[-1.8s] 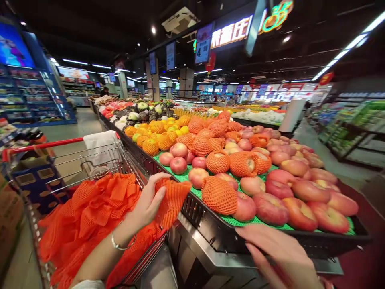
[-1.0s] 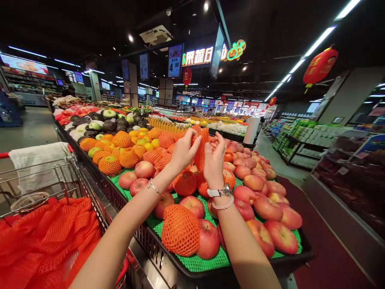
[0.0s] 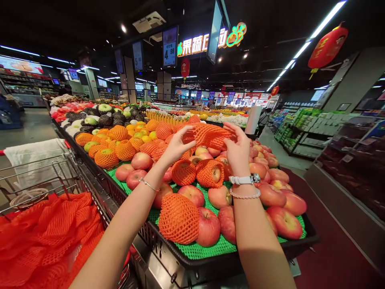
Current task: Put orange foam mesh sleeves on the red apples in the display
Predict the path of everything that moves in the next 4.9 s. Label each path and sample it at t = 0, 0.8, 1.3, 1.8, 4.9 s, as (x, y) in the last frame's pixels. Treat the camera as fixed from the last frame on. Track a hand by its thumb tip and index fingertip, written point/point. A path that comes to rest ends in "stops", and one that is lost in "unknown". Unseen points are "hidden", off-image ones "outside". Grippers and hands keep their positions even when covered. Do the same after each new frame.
orange foam mesh sleeve: (209, 136) (207, 142) (212, 154) (221, 147) (207, 152)
left hand: (198, 142)/(197, 132) (204, 150)/(205, 136) (215, 169)/(214, 141) (212, 156)/(212, 137) (203, 144)/(203, 143)
right hand: (226, 140)/(221, 123) (222, 149)/(214, 141) unknown

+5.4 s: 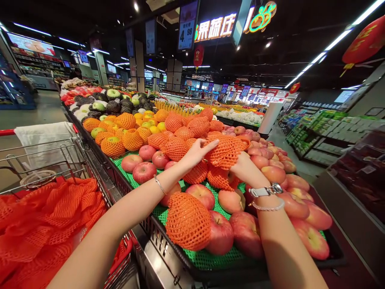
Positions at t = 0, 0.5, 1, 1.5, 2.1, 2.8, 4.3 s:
orange foam mesh sleeve: (226, 151) (234, 143) (235, 141) (236, 140) (230, 148) (227, 142) (226, 154)
red apple: (226, 153) (236, 145) (238, 143) (236, 142) (230, 148) (228, 144) (226, 154)
right hand: (217, 158)/(207, 155) (233, 141)/(224, 134) (231, 144)/(226, 136) (236, 143)/(236, 138) (244, 150)/(248, 152) (226, 152)/(236, 144) (244, 137)/(229, 136)

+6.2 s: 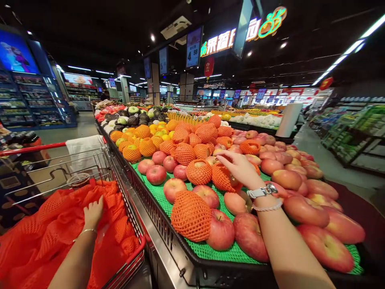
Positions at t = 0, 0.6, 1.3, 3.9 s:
orange foam mesh sleeve: hidden (168, 126) (212, 155) (208, 153)
right hand: (218, 156)/(213, 157) (226, 146)/(221, 140) (219, 157)/(223, 157) (211, 159)/(214, 132)

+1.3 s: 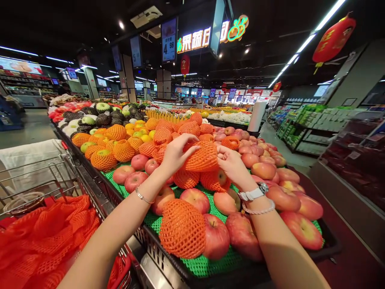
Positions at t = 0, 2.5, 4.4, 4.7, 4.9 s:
orange foam mesh sleeve: (200, 157) (196, 155) (162, 140) (158, 131) (180, 146)
red apple: hidden hidden (176, 154) (206, 144) (224, 138)
left hand: (200, 146)/(199, 143) (202, 143)/(212, 138) (169, 139)/(170, 136) (167, 131)/(166, 129) (192, 151)/(194, 139)
right hand: (207, 159)/(212, 158) (199, 162)/(200, 132) (178, 167)/(176, 140) unknown

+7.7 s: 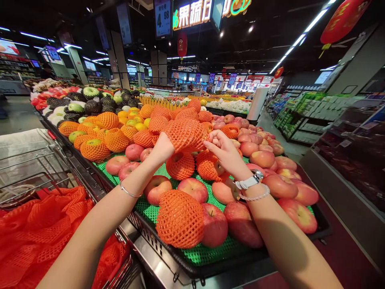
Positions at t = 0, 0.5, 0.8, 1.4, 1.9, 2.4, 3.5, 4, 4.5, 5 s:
orange foam mesh sleeve: (184, 135) (190, 135) (191, 134) (226, 125) (207, 140) (214, 146) (180, 129) (183, 135) (189, 136) (188, 137)
red apple: hidden hidden (193, 134) (228, 125) (207, 140) (214, 146) (180, 129) (183, 135) (189, 136) (188, 137)
right hand: (202, 141)/(209, 142) (207, 138)/(210, 140) (213, 132)/(209, 134) (230, 121)/(225, 116) (206, 139)/(219, 113) (231, 130)/(229, 128) (218, 131)/(214, 125) (212, 135)/(206, 133) (217, 132)/(209, 136) (218, 133)/(211, 138)

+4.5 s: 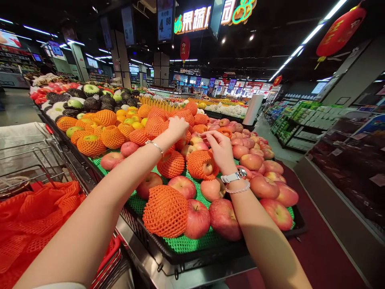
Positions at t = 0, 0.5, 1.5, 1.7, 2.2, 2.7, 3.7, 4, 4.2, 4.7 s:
orange foam mesh sleeve: hidden hidden hidden hidden hidden (203, 127) (189, 144) (204, 141) (209, 138) (207, 130)
left hand: (189, 137)/(188, 128) (179, 123)/(181, 123) (72, 208)/(73, 199) (71, 212)/(75, 200) unknown
right hand: (206, 134)/(200, 137) (207, 135)/(201, 139) (194, 145)/(189, 146) (196, 144)/(192, 143) (191, 145)/(186, 145) (214, 128)/(213, 127) (193, 142)/(200, 134) (218, 133)/(220, 134) (227, 130)/(231, 132) (221, 129)/(229, 134)

